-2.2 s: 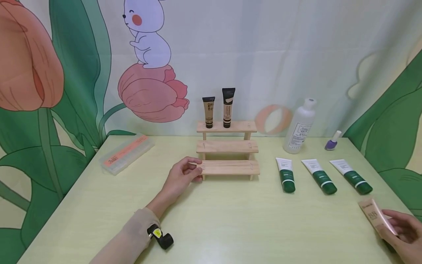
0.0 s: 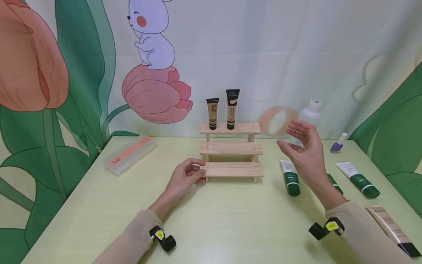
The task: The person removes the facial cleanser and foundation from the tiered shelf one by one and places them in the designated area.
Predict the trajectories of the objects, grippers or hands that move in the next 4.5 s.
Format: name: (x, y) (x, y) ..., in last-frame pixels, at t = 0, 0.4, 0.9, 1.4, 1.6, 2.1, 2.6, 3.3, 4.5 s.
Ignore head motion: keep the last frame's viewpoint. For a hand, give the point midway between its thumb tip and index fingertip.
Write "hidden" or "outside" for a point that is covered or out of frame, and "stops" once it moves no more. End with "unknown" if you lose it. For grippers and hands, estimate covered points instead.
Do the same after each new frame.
tall black and beige foundation tube: (231, 109) (231, 109) (231, 109) (231, 109) (231, 109) (237, 108) (253, 104) (291, 118) (349, 180)
right hand: (280, 131) (257, 118) (238, 111) (230, 110) (230, 111) (235, 111) (249, 108) (284, 120) (336, 176)

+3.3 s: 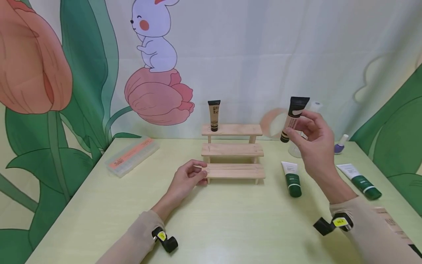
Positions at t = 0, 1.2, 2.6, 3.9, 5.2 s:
tall black and beige foundation tube: (292, 120) (351, 182) (356, 230) (347, 225) (347, 225)
right hand: (285, 121) (337, 178) (345, 218) (322, 164) (231, 116)

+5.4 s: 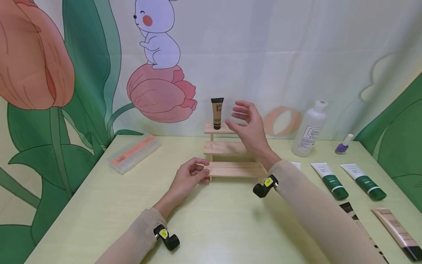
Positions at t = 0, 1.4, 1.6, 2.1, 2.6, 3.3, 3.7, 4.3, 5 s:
short tan foundation tube with black cap: (217, 113) (223, 111) (229, 109) (254, 104) (286, 105) (311, 130) (318, 164) (319, 198) (310, 216)
right hand: (229, 113) (222, 110) (227, 108) (250, 104) (280, 105) (303, 127) (310, 158) (310, 190) (302, 203)

